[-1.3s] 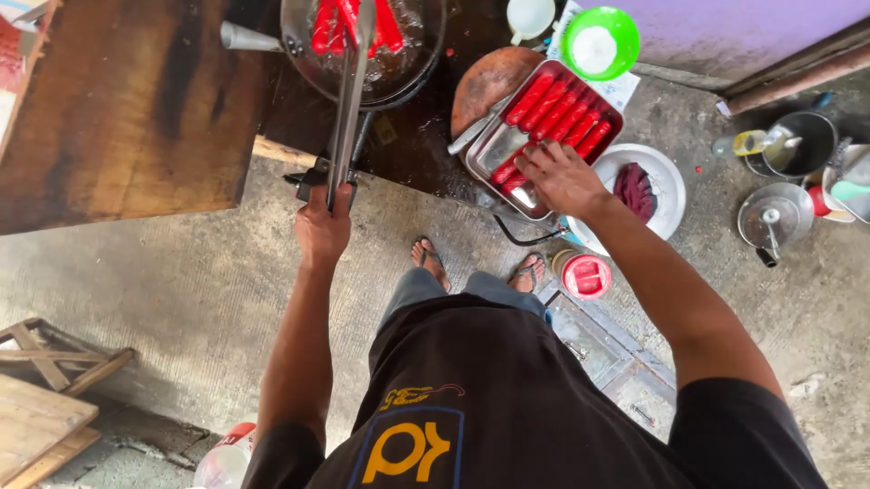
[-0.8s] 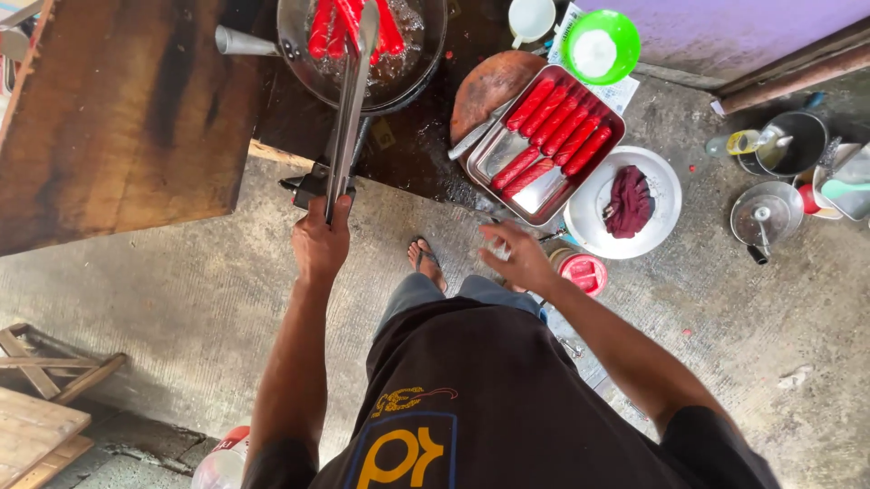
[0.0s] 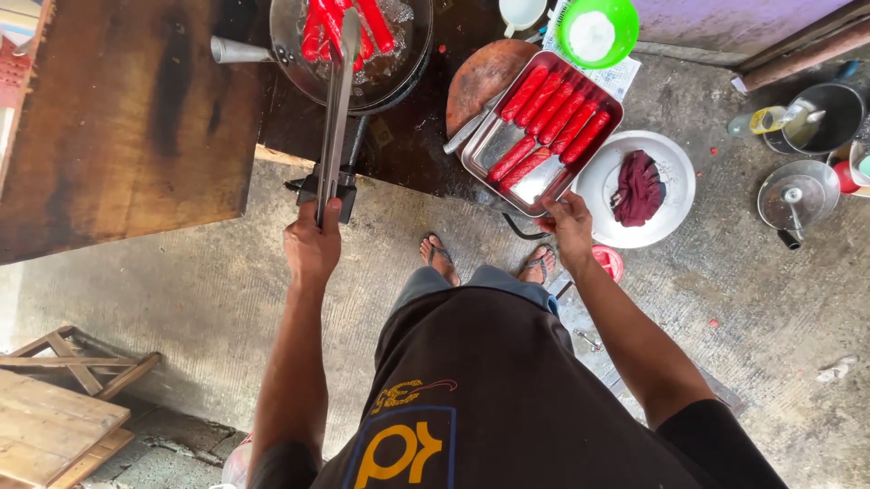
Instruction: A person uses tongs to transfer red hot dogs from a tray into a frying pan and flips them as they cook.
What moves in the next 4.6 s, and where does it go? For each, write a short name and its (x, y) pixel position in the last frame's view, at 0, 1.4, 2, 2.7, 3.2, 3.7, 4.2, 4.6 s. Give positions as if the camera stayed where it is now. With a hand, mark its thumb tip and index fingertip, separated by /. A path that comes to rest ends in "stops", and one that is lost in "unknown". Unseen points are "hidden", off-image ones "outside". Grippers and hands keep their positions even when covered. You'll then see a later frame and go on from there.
metal tongs: (336, 120) (407, 174) (446, 175) (479, 191) (475, 187) (447, 202) (326, 92) (335, 87)
first pair of scored red hot dogs: (343, 33) (471, 120) (498, 149) stops
first pair of smooth red hot dogs: (518, 163) (518, 163) (518, 163) (518, 163) (541, 178) (528, 179) (390, 35) (400, 14)
left hand: (338, 202)/(328, 217) (353, 230)/(329, 243) (388, 197)/(357, 201) (434, 213)/(393, 210) (409, 196)/(398, 201) (392, 223)/(384, 227) (282, 154)/(278, 172) (310, 117)/(308, 143)
right hand: (544, 198)/(556, 192) (545, 200)/(550, 194) (546, 204)/(549, 197) (544, 208)/(549, 196) (547, 219)/(552, 200) stops

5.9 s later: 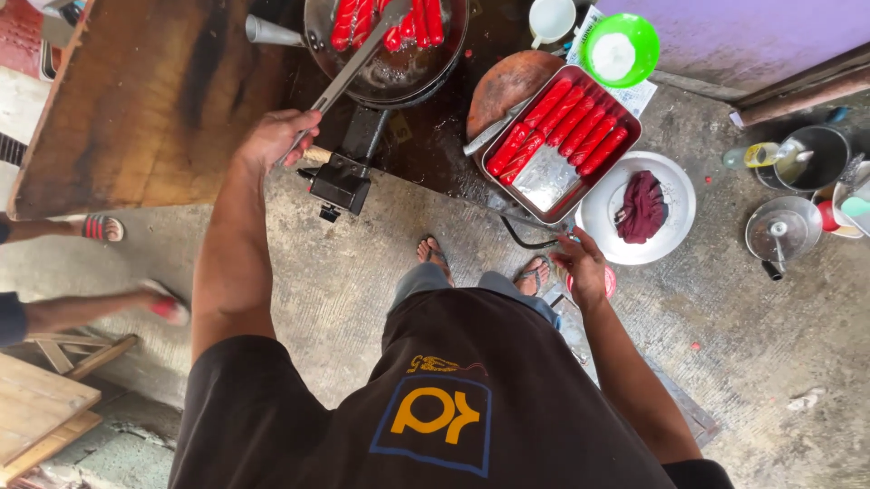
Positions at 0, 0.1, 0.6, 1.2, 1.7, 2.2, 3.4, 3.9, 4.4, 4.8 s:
metal tongs: (347, 75) (348, 74) (350, 92) (332, 103) (325, 99) (323, 99) (325, 98) (323, 100) (324, 100) (419, 134)
second pair of scored red hot dogs: (352, 22) (352, 22) (351, 40) (347, 40) hidden hidden hidden hidden hidden (478, 73)
left hand: (321, 112)/(316, 133) (319, 119)/(315, 138) (349, 164)/(330, 177) (334, 164)/(322, 178) (324, 160)/(315, 173) (323, 160)/(313, 172) (323, 159)/(313, 171) (322, 159)/(313, 171) (323, 159)/(313, 172) (363, 199)/(348, 212)
right hand: (566, 243)/(575, 227) (572, 251)/(581, 236) (573, 288)/(582, 274) (573, 266)/(581, 250) (573, 273)/(582, 257) stops

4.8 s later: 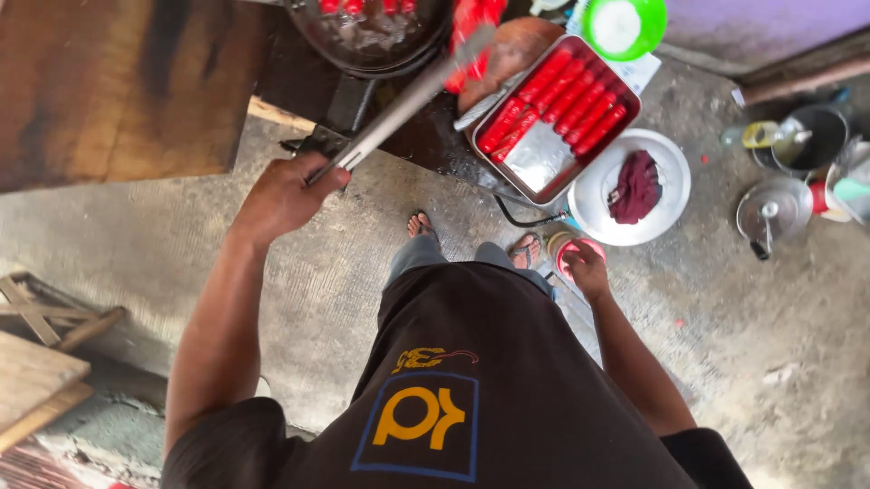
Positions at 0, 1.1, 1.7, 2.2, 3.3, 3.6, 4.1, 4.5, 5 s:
metal tongs: (405, 106) (486, 177) (481, 178) (250, 59) (557, 141) (541, 107) (525, 129) (464, 111) (337, 37)
second pair of scored red hot dogs: (472, 38) (527, 152) stops
second pair of smooth red hot dogs: (595, 126) (595, 126) (595, 126) (595, 126) (595, 126) (595, 126) (606, 124) (562, 59) outside
left hand: (345, 177)/(329, 190) (430, 211)/(406, 194) (424, 209)/(398, 201) (239, 98)/(193, 95) (509, 162)/(467, 164) (489, 100)/(454, 108) (457, 134)/(450, 143) (385, 151)/(384, 160) (305, 79)/(306, 100)
right hand: (563, 254)/(571, 239) (555, 262)/(563, 246) (557, 266)/(566, 251) (557, 262)/(564, 249) (541, 212)/(569, 193) (529, 194)/(547, 177) (534, 195)/(555, 183) (579, 217)/(584, 218) (562, 257)/(582, 248)

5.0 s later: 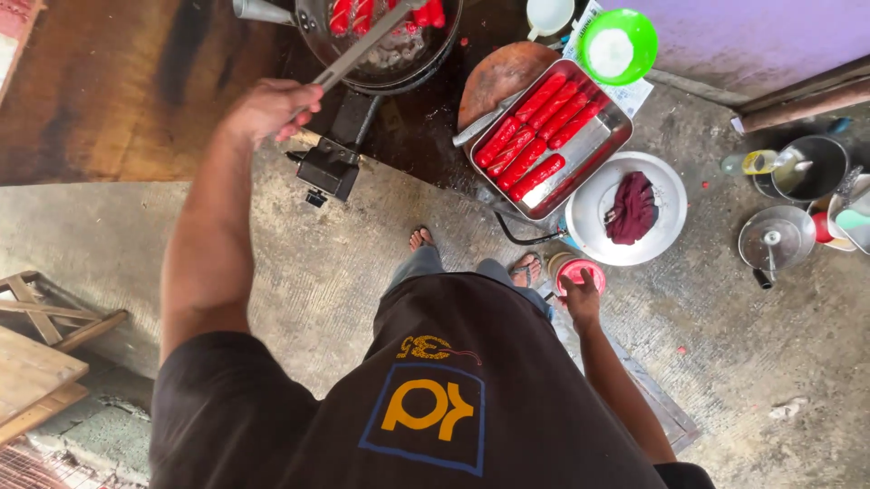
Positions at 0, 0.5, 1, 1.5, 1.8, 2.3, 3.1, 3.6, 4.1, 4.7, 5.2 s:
metal tongs: (351, 57) (310, 47) (259, 58) (299, 67) (303, 77) (279, 80) (307, 69) (294, 68) (288, 73) stops
third pair of scored red hot dogs: (351, 16) (351, 16) (351, 16) (351, 16) (351, 16) (351, 16) (359, 19) (343, 20) (330, 14) stops
left hand: (319, 94)/(318, 113) (280, 87)/(271, 110) (242, 97)/(223, 122) (265, 101)/(256, 122) (276, 108)/(273, 128) (243, 106)/(229, 139) (268, 118)/(264, 136) (265, 148)/(260, 168) (271, 146)/(265, 159) stops
right hand: (562, 274)/(583, 267) (560, 278)/(581, 269) (566, 274)/(582, 265) (563, 279)/(558, 277) (561, 277)/(576, 268) (565, 279)/(580, 266) (563, 296)/(564, 279) (558, 270)/(584, 257) (559, 275)/(581, 263) (561, 272)/(587, 258) (561, 272)/(588, 258)

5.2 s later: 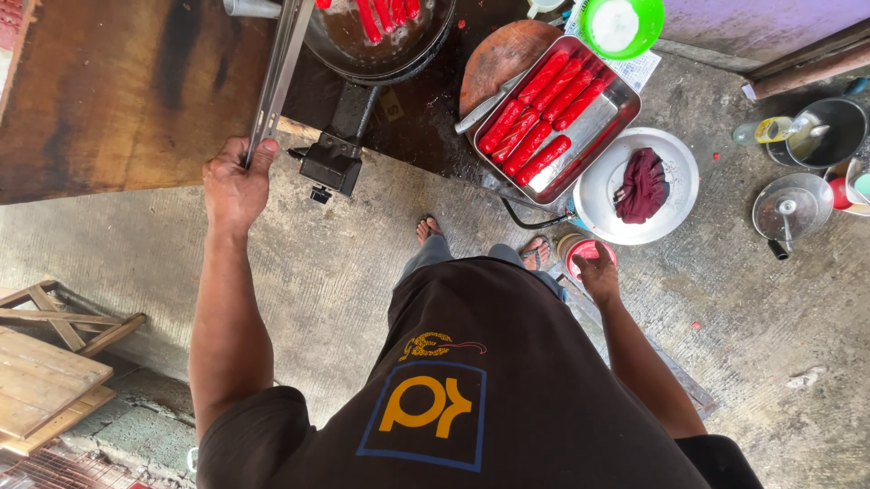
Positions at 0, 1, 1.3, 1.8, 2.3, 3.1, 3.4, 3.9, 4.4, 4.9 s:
metal tongs: (279, 71) (280, 71) (323, 76) (502, 187) (504, 187) (483, 200) (498, 157) (535, 155) (376, 89) (374, 82)
third pair of scored red hot dogs: (321, 3) (321, 5) (361, 10) (556, 171) stops
red hot dog: (582, 102) (582, 102) (582, 102) (582, 102) (582, 102) (582, 102) (582, 102) (596, 116) (425, 33) hidden
left hand: (269, 144)/(264, 157) (270, 145)/(264, 158) (286, 155)/(282, 172) (440, 206)/(421, 209) (444, 209)/(414, 211) (426, 227)/(398, 236) (438, 208)/(403, 213) (480, 189)/(452, 186) (327, 166)/(316, 178) (350, 152)/(324, 165)
right hand: (570, 255)/(597, 240) (570, 256)/(596, 241) (574, 257)/(598, 245) (567, 264)/(589, 254) (571, 271)/(593, 261) (567, 266)/(590, 256) (566, 264)/(590, 253) (570, 271)/(593, 264) (568, 268)/(592, 259) (570, 265)/(595, 252)

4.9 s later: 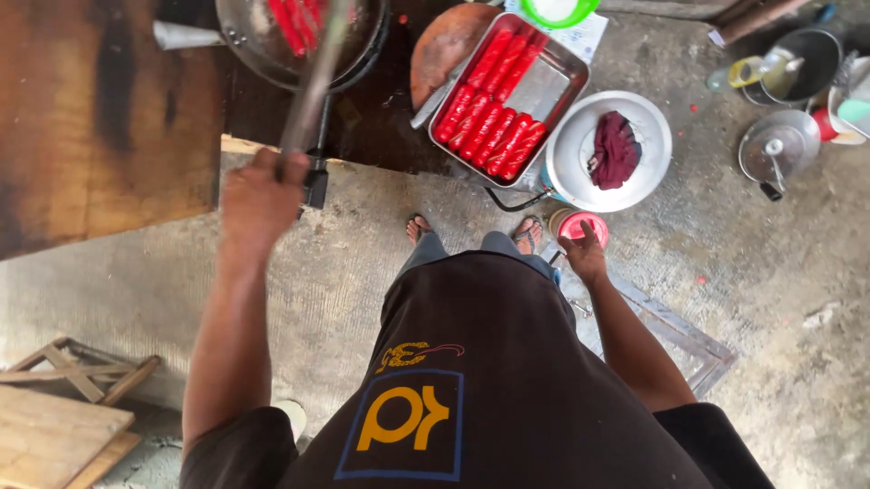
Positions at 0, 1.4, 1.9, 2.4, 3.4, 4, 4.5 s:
metal tongs: (313, 84) (245, 85) (446, 112) (453, 116) (416, 106) (435, 129) (438, 125)
red hot dog: (504, 62) (504, 62) (504, 62) (515, 57) (355, 13) stops
left hand: (300, 158)/(281, 175) (250, 151)/(228, 173) (403, 177)/(377, 173) (414, 178)/(393, 183) (379, 175)/(353, 178) (404, 195)/(374, 187) (400, 188)/(388, 198)

